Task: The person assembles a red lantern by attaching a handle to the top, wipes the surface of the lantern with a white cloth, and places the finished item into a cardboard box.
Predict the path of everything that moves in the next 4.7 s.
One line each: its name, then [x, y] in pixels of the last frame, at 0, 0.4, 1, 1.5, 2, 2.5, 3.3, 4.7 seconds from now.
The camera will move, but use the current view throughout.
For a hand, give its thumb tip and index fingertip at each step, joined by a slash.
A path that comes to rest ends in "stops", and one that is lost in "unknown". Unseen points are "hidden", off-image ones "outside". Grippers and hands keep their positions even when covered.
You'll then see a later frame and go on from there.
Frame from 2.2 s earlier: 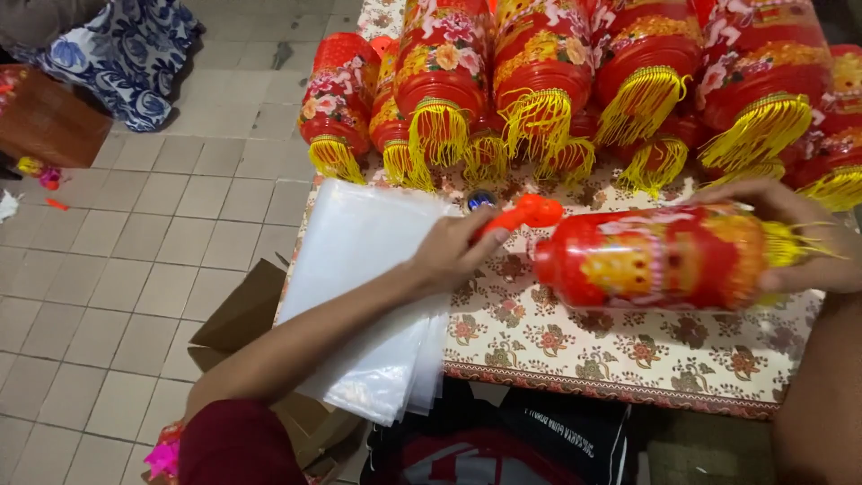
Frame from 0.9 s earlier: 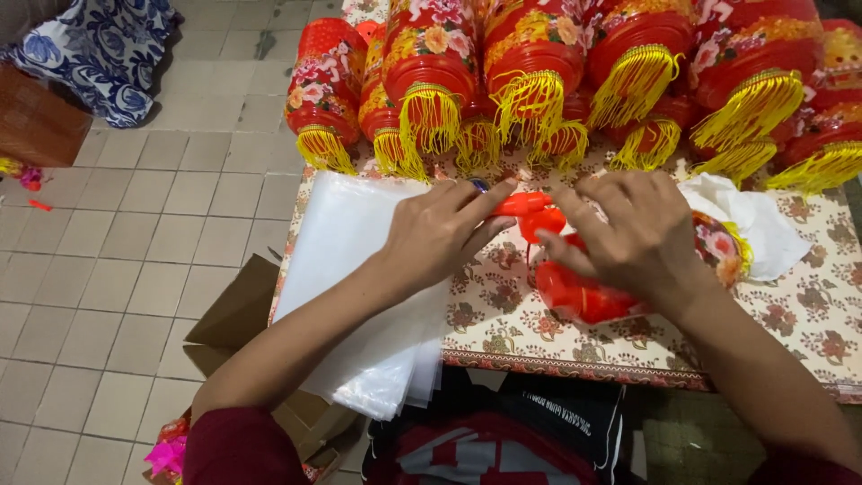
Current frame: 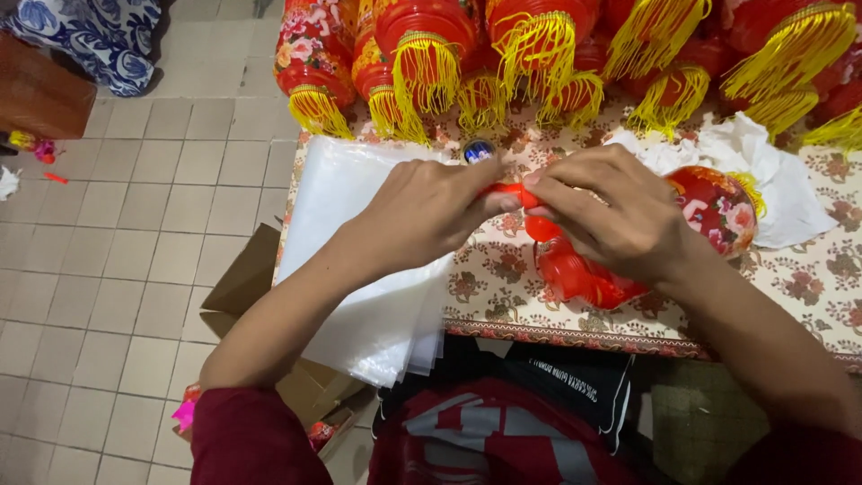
red plastic handle tube: [498, 194] [508, 186] [509, 207] [504, 221] [489, 213] [495, 220] [464, 197] [436, 202]
red plastic handle cap: [532, 197] [546, 188] [541, 207] [533, 220] [534, 215] [526, 215] [534, 208] [495, 138]
blue and white battery: [474, 154] [474, 154] [474, 154] [474, 154] [474, 154] [474, 154] [474, 154] [505, 208]
left hand: [513, 208]/[493, 186] [518, 195]/[505, 172] [522, 229]/[506, 190] [517, 231]/[487, 217] [522, 220]/[499, 196] [515, 229]/[492, 202] [486, 240]/[480, 177] [488, 211]/[497, 193]
right hand: [530, 204]/[534, 183] [543, 206]/[557, 181] [541, 215]/[550, 197] [535, 246]/[537, 223] [526, 237]/[536, 199] [522, 214]/[533, 202] [526, 185]/[545, 175] [525, 265]/[555, 214]

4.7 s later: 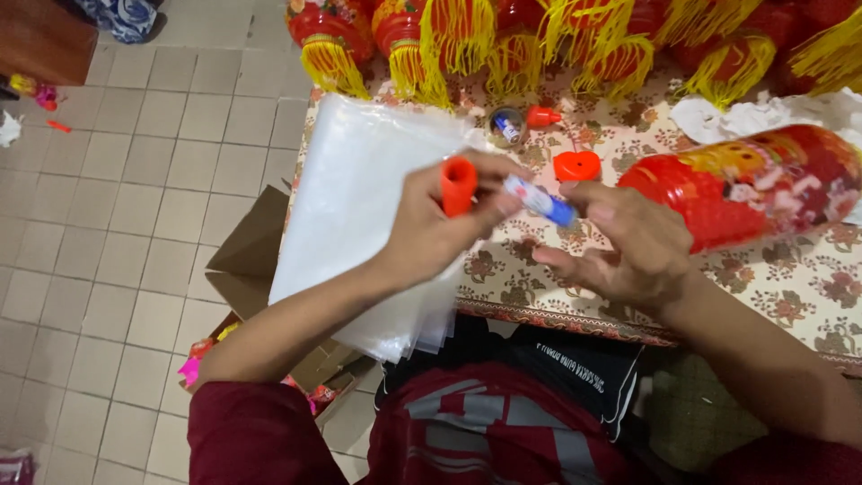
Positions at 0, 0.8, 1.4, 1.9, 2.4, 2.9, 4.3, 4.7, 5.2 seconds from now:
red plastic handle tube: [458, 186] [481, 253] [475, 239] [402, 165] [459, 233] [447, 243] [453, 250] [394, 235] [424, 216]
red plastic handle cap: [541, 117] [541, 117] [541, 117] [541, 117] [541, 117] [541, 117] [541, 117] [541, 117] [489, 120]
red plastic heart ornament: [576, 166] [576, 166] [576, 166] [576, 166] [576, 166] [576, 166] [576, 166] [576, 166] [558, 186]
blue and white battery: [540, 201] [534, 256] hidden hidden hidden hidden hidden hidden hidden
blue and white battery: [506, 127] [506, 127] [506, 127] [506, 127] [490, 122] [534, 236] [466, 245] [453, 226] [438, 205]
left hand: [515, 200]/[526, 180] [514, 283]/[477, 234] [486, 260]/[495, 235] [424, 166]/[424, 186] [463, 254]/[480, 213] [460, 254]/[464, 218] [456, 258]/[470, 233] [409, 231]/[420, 248] [439, 226]/[445, 179]
right hand: [547, 258]/[589, 207] [543, 286]/[565, 264] [505, 258]/[497, 239] [508, 180]/[495, 163] [508, 159]/[494, 123] [541, 257]/[554, 244] [498, 270]/[480, 230] [503, 180]/[497, 144] [500, 159]/[515, 141]

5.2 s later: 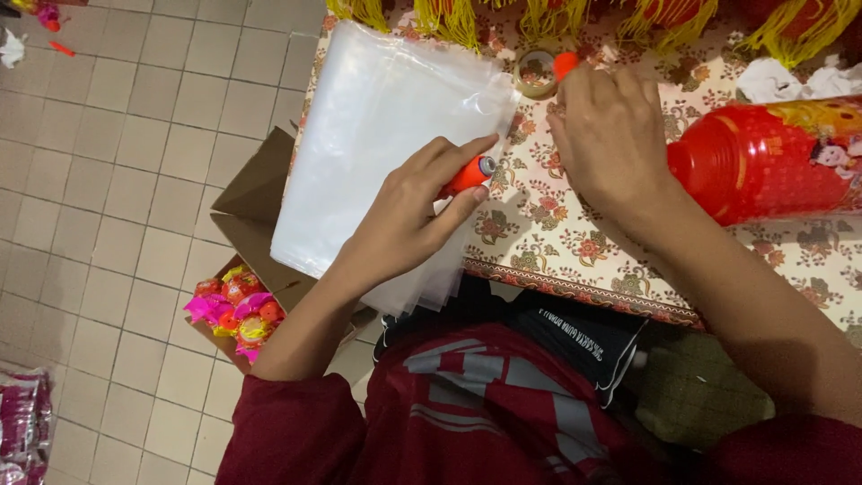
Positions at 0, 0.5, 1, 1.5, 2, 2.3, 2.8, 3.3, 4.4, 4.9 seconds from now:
red lantern with yellow tassel: [774, 159] [774, 159] [774, 159] [774, 159] [774, 159] [774, 159] [774, 159] [774, 159] [774, 159] [702, 169]
red plastic handle tube: [466, 176] [480, 172] [491, 192] [483, 186] [489, 179] [497, 168] [507, 166] [516, 162] [509, 171] [461, 129]
red plastic handle cap: [566, 65] [528, 160] [523, 184] [549, 175] [572, 170] [586, 160] [613, 159] [623, 157] [574, 185] [488, 102]
red plastic heart ornament: [615, 150] [604, 176] [581, 197] [594, 192] [605, 187] [610, 182] [628, 182] [629, 180] hidden [541, 106]
left hand: [483, 190]/[494, 135] [486, 190]/[497, 139] [493, 213]/[505, 149] [503, 207]/[489, 166] [500, 186]/[490, 158] [509, 209]/[501, 128] [510, 190]/[494, 159] [509, 181]/[514, 120] [494, 156]/[500, 138] [449, 149]/[468, 142]
right hand: [551, 117]/[572, 97] [552, 168]/[537, 144] [535, 190]/[526, 171] [550, 184]/[544, 162] [557, 179]/[554, 156] [559, 174]/[560, 155] [561, 168]/[570, 140] [565, 164]/[568, 137] [558, 167]/[570, 166] [744, 244]/[748, 107]

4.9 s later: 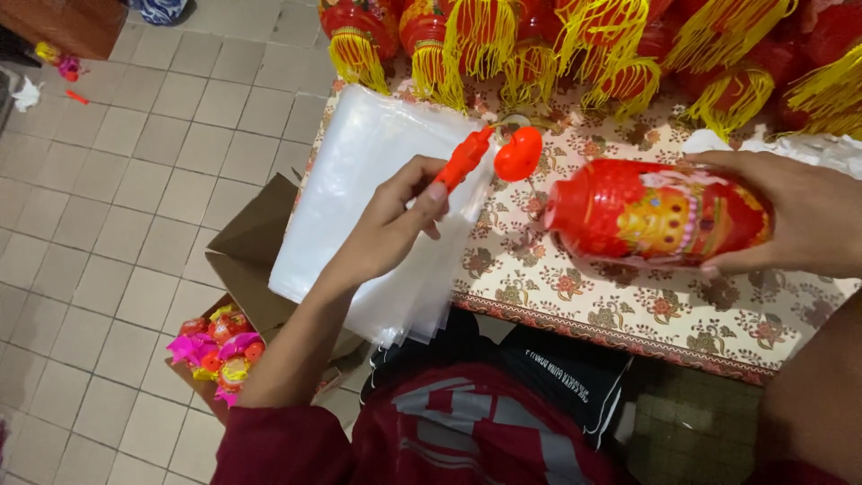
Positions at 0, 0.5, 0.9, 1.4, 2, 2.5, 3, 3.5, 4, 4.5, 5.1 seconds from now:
red lantern with yellow tassel: [660, 213] [576, 144] [537, 158] [555, 139] [633, 122] [647, 171] [646, 151] [665, 124] stops
red plastic handle tube: [454, 171] [408, 175] [413, 193] [406, 188] [399, 210] [471, 172] [514, 164] [527, 192] [534, 195] [532, 198] [533, 185]
red plastic handle cap: [475, 144] [417, 137] [419, 159] [421, 141] [438, 184] [513, 171] [551, 162] [552, 196] [561, 201] [559, 204] [582, 196]
red plastic heart ornament: [519, 154] [439, 59] [431, 90] [448, 73] [472, 148] [528, 213] [548, 201] [551, 190] [554, 180] [554, 180] hidden
left hand: [443, 186]/[459, 182] [404, 191]/[434, 177] [407, 193]/[445, 184] [402, 193]/[431, 171] [417, 208]/[410, 164] [488, 189]/[471, 162] [530, 183]/[518, 152] [536, 209]/[530, 175] [530, 196]/[535, 177] [527, 203]/[530, 186] [525, 194]/[525, 166]
right hand: [701, 278]/[693, 163] [614, 214]/[586, 180] [573, 238]/[553, 146] [571, 225]/[579, 143] [666, 187]/[710, 83] [676, 211]/[697, 112] [684, 203]/[698, 105] [533, 215]/[558, 169] [550, 215]/[566, 192] [545, 218]/[563, 193] [571, 207]/[579, 190]

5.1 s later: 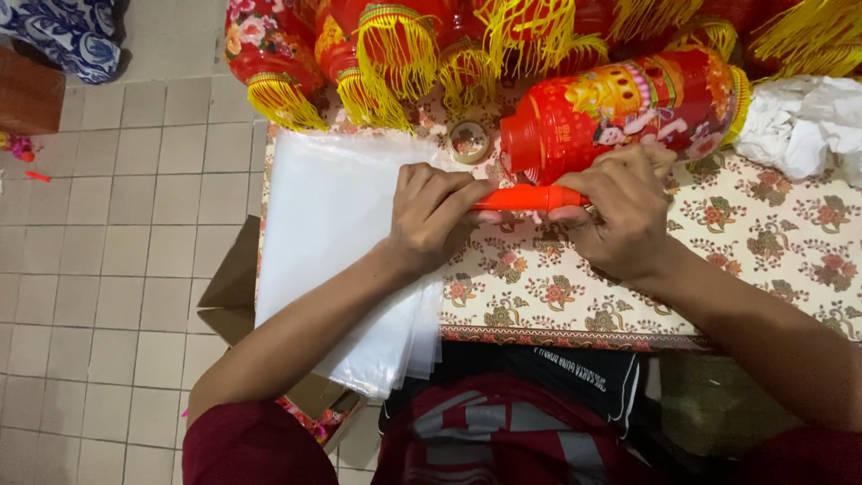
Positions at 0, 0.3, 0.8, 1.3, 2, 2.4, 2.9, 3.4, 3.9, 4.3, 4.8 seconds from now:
red plastic handle tube: [506, 199] [506, 206] [514, 204] [512, 202] [508, 207] [505, 204] [516, 213] [515, 218] [488, 208] [516, 233] [506, 189]
red plastic handle cap: [560, 198] [557, 205] [566, 202] [565, 202] [556, 207] [553, 202] [558, 207] [556, 216] [563, 220] [509, 272] [509, 272]
red plastic heart ornament: hidden hidden hidden hidden hidden hidden hidden hidden [588, 195] [514, 208] [514, 208]
blue and white battery: hidden hidden hidden hidden hidden hidden hidden hidden [504, 199] [532, 235] [569, 166]
left hand: [499, 213]/[494, 184] [495, 224]/[490, 193] [500, 223]/[497, 190] [508, 222]/[496, 188] [498, 221]/[486, 198] [502, 220]/[488, 193] [512, 234]/[506, 202] [520, 232]/[525, 208] [484, 223]/[500, 197] [503, 242]/[527, 228] [492, 190]/[518, 188]
right hand: [551, 214]/[556, 190] [549, 222]/[556, 183] [557, 221]/[566, 182] [555, 215]/[565, 178] [550, 220]/[558, 184] [543, 217]/[552, 178] [549, 221]/[556, 183] [553, 227]/[555, 196] [584, 203]/[591, 188] [530, 257]/[532, 213] [600, 163]/[596, 151]

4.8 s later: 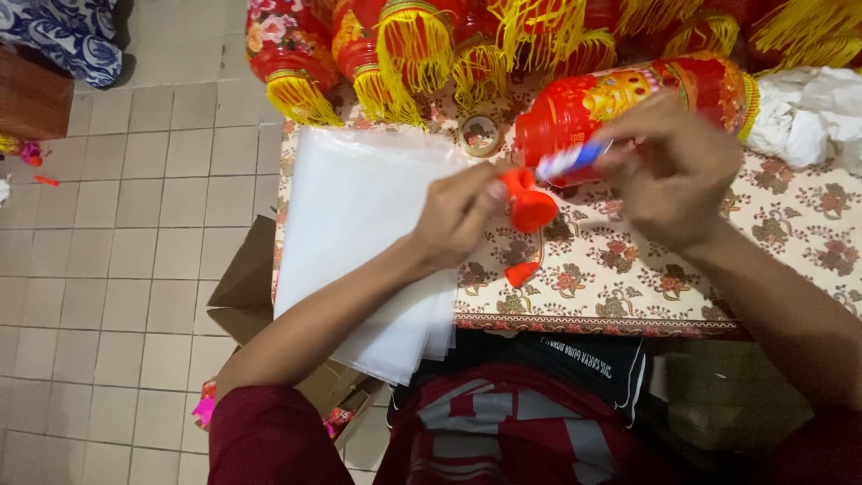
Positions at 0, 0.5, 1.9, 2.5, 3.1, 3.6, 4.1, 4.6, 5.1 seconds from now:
red plastic handle tube: [509, 183] [386, 142] [419, 95] [377, 103] [392, 111] [441, 149] [479, 177] [503, 197] [483, 212]
red plastic handle cap: [521, 273] [521, 273] [521, 273] [521, 273] [521, 273] [491, 244] [524, 177] [520, 194] [504, 204]
red plastic heart ornament: [533, 210] [533, 210] [533, 210] [533, 210] [533, 210] [533, 210] [536, 188] [539, 165] [538, 170]
blue and white battery: [571, 159] [463, 136] hidden [458, 131] stops
left hand: [496, 184]/[521, 183] [381, 146]/[415, 119] [462, 119]/[480, 132] [390, 108]/[383, 76] [398, 119]/[401, 98] [460, 162]/[457, 121] [487, 189]/[495, 153] [499, 210]/[512, 175] [495, 214]/[517, 190]
right hand: [601, 155]/[597, 143] [472, 159]/[470, 160] [495, 158]/[484, 130] [486, 129]/[491, 119] [496, 145]/[485, 132] [495, 259]/[500, 237] [511, 196]/[520, 162] [513, 205]/[525, 184] [523, 227]/[502, 200]

